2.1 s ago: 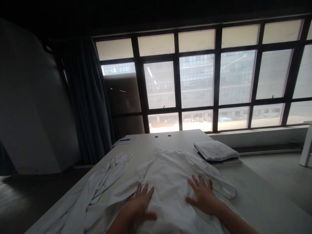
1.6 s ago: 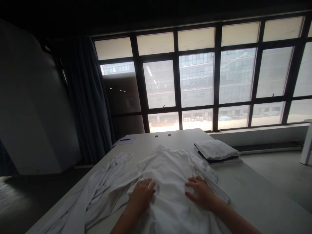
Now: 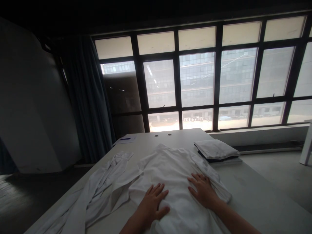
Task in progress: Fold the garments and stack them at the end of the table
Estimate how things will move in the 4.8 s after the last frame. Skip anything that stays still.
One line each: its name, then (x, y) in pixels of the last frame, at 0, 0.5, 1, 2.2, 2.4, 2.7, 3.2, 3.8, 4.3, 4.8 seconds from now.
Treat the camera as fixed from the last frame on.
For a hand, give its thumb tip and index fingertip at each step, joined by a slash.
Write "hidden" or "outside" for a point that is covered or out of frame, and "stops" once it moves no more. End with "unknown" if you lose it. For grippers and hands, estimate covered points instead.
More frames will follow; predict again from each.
white long-sleeved shirt: (173, 187) (173, 187) (172, 189) (176, 198) (173, 195) (170, 204) (174, 206) (165, 162) (169, 194) (173, 190)
left hand: (169, 211)/(170, 191) (168, 211)/(169, 191) (169, 222)/(168, 204) (167, 218)/(177, 208) (174, 224)/(180, 225) (161, 203)/(161, 182) (154, 201)/(153, 191) (129, 170)/(133, 168) (142, 193)/(149, 187) (154, 183)/(152, 175)
right hand: (190, 187)/(188, 179) (190, 187)/(188, 179) (190, 194)/(185, 188) (188, 199)/(184, 185) unknown

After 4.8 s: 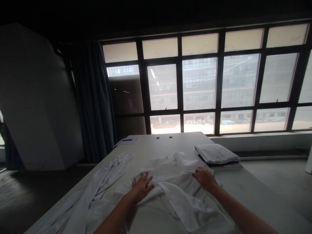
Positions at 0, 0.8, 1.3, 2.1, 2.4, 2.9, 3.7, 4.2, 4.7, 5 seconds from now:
white long-sleeved shirt: (173, 192) (175, 194) (176, 194) (177, 195) (177, 196) (177, 192) (181, 194) (179, 194) (175, 194) (175, 194)
left hand: (154, 184)/(153, 177) (150, 233)/(156, 217) (157, 200)/(154, 183) (151, 186)/(151, 180) (164, 210)/(166, 196) (162, 182)/(163, 177) (179, 194)/(178, 181) (167, 194)/(164, 179) (160, 195)/(157, 180) (159, 206)/(157, 185)
right hand: (193, 174)/(195, 177) (196, 184)/(195, 178) (200, 173)/(200, 170) (220, 184)/(224, 182) (207, 208)/(203, 201) (203, 192)/(201, 192) (198, 190)/(195, 183) (199, 195)/(200, 180) (193, 182)/(194, 173) (198, 194)/(198, 181)

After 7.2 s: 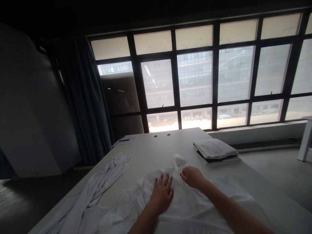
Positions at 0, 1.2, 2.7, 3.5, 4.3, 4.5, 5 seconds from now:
left hand: (172, 190)/(172, 177) (154, 180)/(158, 177) (167, 186)/(169, 174) (170, 189)/(171, 180) (169, 185)/(170, 183) (166, 180)/(166, 185) (166, 183)/(167, 182)
right hand: (180, 174)/(183, 176) (193, 153)/(197, 150) (175, 168)/(180, 173) (178, 170)/(178, 167) (180, 166)/(179, 162) (182, 163)/(181, 167) (182, 165)/(182, 170)

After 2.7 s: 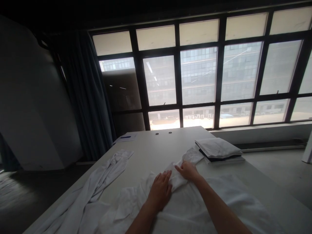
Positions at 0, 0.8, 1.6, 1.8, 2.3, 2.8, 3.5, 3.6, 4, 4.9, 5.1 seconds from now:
left hand: (169, 184)/(171, 173) (172, 187)/(173, 178) (171, 183)/(172, 181) (168, 178)/(168, 183) (168, 181)/(168, 180) (167, 182)/(168, 183) (168, 185)/(170, 180) (168, 185)/(170, 180) (168, 185)/(169, 178) (168, 184)/(170, 178) (168, 181)/(172, 175)
right hand: (177, 166)/(182, 171) (180, 168)/(180, 165) (182, 165)/(181, 161) (184, 161)/(184, 165) (184, 163)/(184, 169) (183, 164)/(183, 169) (185, 168)/(181, 157) (185, 166)/(183, 155) (188, 161)/(192, 152) (190, 156)/(193, 154) (198, 152)/(200, 150)

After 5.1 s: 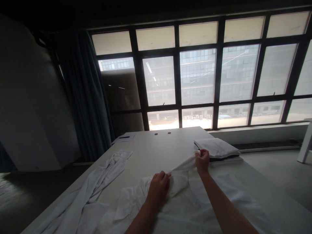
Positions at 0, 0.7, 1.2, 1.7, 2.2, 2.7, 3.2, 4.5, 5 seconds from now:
white long-sleeved shirt: (181, 200) (182, 201) (182, 200) (182, 200) (181, 200) (178, 200) (174, 192) (180, 194) (179, 191)
left hand: (167, 181)/(171, 175) (164, 180)/(164, 179) (162, 174)/(161, 174) (151, 184)/(151, 179) (147, 179)/(144, 180) (138, 188)/(136, 186) (139, 172)/(137, 165) (151, 184)/(147, 174) (149, 180)/(145, 170)
right hand: (197, 152)/(199, 150) (196, 159)/(200, 162) (201, 147)/(201, 139) (208, 146)/(210, 139) (215, 146)/(216, 139) (193, 159)/(193, 157) (183, 150)/(181, 145) (213, 166)/(214, 166) (211, 164)/(202, 156)

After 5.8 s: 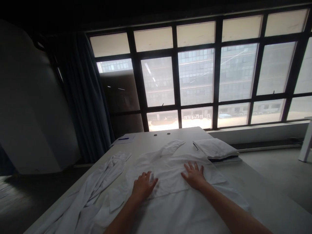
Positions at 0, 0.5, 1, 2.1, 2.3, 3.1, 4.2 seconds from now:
white long-sleeved shirt: (175, 190) (170, 191) (172, 192) (169, 190) (167, 188) (166, 185) (163, 179)
left hand: (155, 179)/(150, 172) (151, 185)/(148, 175) (152, 203)/(148, 190) (129, 207)/(130, 193) (128, 197)/(129, 187) (116, 189)/(114, 190) (142, 188)/(142, 178)
right hand: (183, 173)/(186, 165) (182, 187)/(183, 176) (199, 184)/(200, 173) (209, 199)/(207, 186) (202, 195)/(202, 180) (204, 190)/(204, 176) (182, 186)/(183, 174)

